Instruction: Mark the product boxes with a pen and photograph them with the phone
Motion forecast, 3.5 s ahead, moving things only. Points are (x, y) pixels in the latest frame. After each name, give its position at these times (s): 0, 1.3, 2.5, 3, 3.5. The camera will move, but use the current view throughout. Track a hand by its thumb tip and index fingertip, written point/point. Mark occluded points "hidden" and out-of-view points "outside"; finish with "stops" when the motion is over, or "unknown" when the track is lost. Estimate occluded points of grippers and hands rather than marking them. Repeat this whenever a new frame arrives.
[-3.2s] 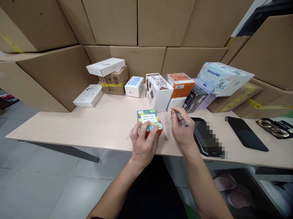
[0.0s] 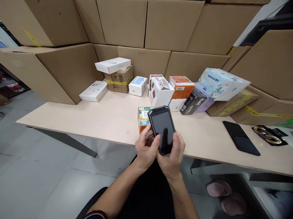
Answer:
rugged black phone: (163, 129) (163, 130) (200, 134) stops
left hand: (159, 137)/(151, 123) (160, 136)/(151, 123) (136, 125)/(138, 119) (134, 126)/(140, 121) (133, 127)/(139, 122)
right hand: (157, 141)/(176, 133) (156, 142)/(178, 133) (173, 138)/(189, 124) (139, 128)/(149, 116) (144, 127)/(152, 114)

